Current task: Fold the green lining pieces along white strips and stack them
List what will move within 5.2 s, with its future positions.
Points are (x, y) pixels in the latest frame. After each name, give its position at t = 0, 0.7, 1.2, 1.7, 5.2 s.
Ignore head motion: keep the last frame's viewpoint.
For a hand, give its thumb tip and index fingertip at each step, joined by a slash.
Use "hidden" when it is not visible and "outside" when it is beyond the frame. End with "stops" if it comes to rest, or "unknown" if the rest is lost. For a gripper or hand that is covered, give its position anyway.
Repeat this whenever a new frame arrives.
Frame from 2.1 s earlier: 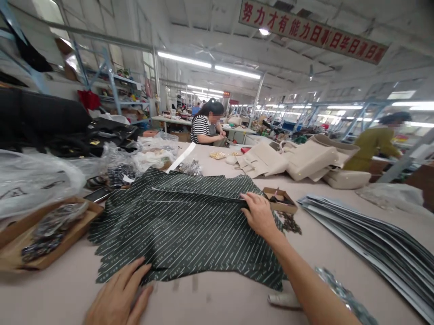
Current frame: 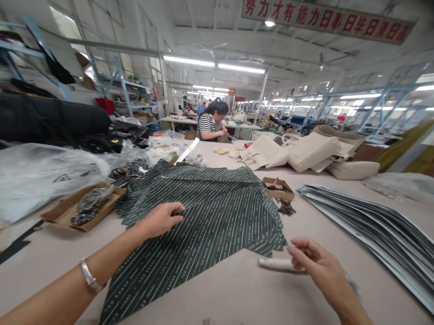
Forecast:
green striped lining piece with white strip: (190, 242) outside outside outside hidden
small dark metal pronged snap: (288, 246) (202, 286) (200, 292) (193, 303) hidden
left hand: (187, 218)/(182, 218) (122, 301)/(119, 295) (173, 303)/(167, 308) (186, 312)/(183, 311) unknown
right hand: (290, 246)/(290, 251) (204, 293)/(202, 289) (200, 295)/(200, 297) (194, 303)/(193, 304) (353, 293)/(343, 286)

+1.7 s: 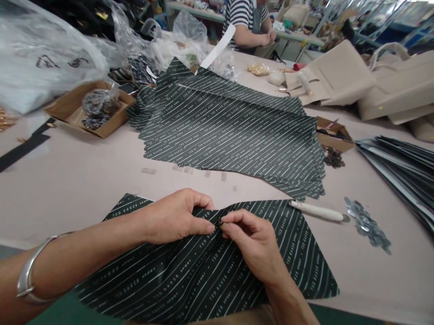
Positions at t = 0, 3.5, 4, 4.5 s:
small silver metal washer: hidden (390, 238) (379, 221) (367, 204)
right hand: (222, 223)/(220, 224) (397, 252)/(382, 242) (353, 220)/(339, 215) (367, 212)/(355, 210)

